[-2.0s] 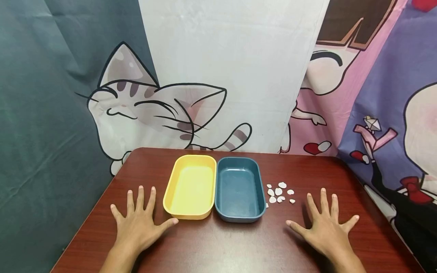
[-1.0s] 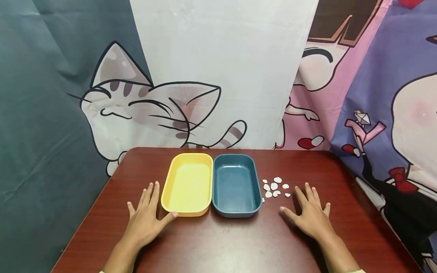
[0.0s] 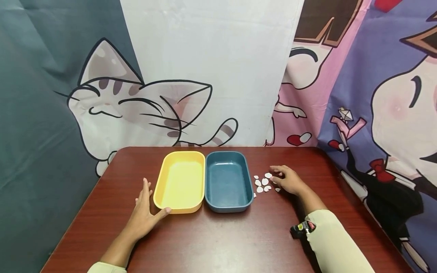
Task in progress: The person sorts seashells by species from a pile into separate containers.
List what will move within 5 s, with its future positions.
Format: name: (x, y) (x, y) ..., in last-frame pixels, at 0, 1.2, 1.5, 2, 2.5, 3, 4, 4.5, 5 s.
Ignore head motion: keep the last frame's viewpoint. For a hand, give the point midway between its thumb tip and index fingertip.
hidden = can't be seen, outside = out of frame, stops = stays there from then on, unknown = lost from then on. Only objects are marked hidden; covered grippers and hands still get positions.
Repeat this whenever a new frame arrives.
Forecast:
white seashell: (268, 175) (269, 175) (268, 175) (267, 170) (262, 164) (252, 162) (239, 190) stops
right hand: (271, 173) (269, 176) (268, 176) (268, 172) (263, 167) (252, 165) (242, 164) (251, 164) (259, 170)

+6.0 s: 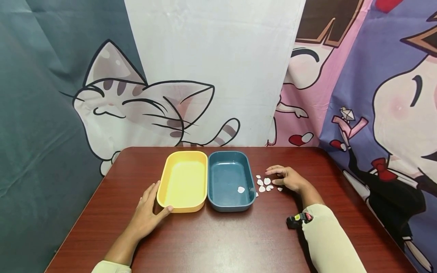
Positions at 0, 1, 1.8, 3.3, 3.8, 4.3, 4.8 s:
white seashell: (267, 181) (267, 181) (266, 175) (249, 169) (237, 176) stops
right hand: (269, 179) (268, 182) (267, 177) (250, 171) (245, 173) (252, 170) (258, 174)

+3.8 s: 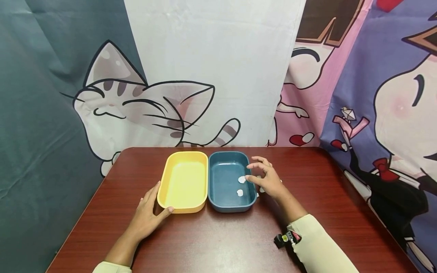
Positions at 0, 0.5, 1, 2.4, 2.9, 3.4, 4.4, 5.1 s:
white seashell: (261, 183) (261, 183) (261, 183) (261, 183) (261, 182) (261, 180) (260, 166) (249, 160)
right hand: (246, 174) (253, 170) (258, 174) (261, 183) (261, 184) (261, 182) (259, 167) (249, 162)

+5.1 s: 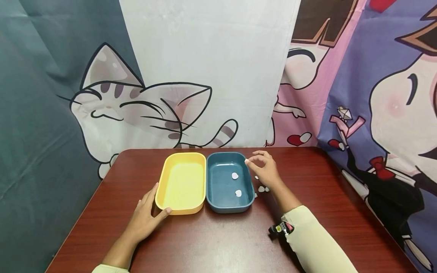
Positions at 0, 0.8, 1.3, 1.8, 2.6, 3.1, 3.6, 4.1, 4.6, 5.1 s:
white seashell: (247, 161) (236, 162) (226, 180) stops
right hand: (247, 162) (235, 164) (238, 163) (244, 164) (259, 164) (271, 167) (276, 174) (277, 179) (276, 182) (276, 183)

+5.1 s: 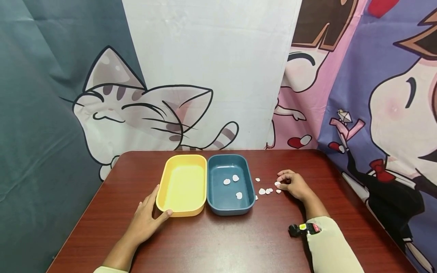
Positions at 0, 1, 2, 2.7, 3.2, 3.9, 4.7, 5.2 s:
white seashell: (277, 184) (277, 176) (259, 164) (242, 164) (235, 165) (234, 185) stops
right hand: (277, 185) (277, 177) (259, 165) (241, 166) (235, 167) (236, 163) (246, 166) (254, 174)

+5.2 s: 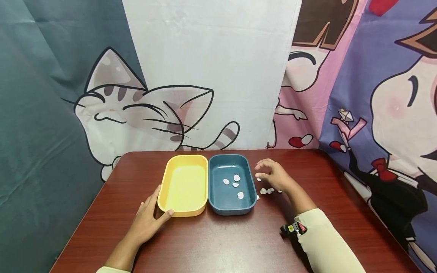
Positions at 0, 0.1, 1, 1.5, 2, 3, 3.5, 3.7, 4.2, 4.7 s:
white seashell: (264, 191) (264, 191) (264, 191) (264, 191) (264, 191) (264, 191) (265, 187) (265, 185) (262, 173) (250, 170)
right hand: (256, 174) (257, 176) (262, 184) (263, 190) (263, 193) (264, 193) (264, 189) (264, 186) (262, 175) (249, 171)

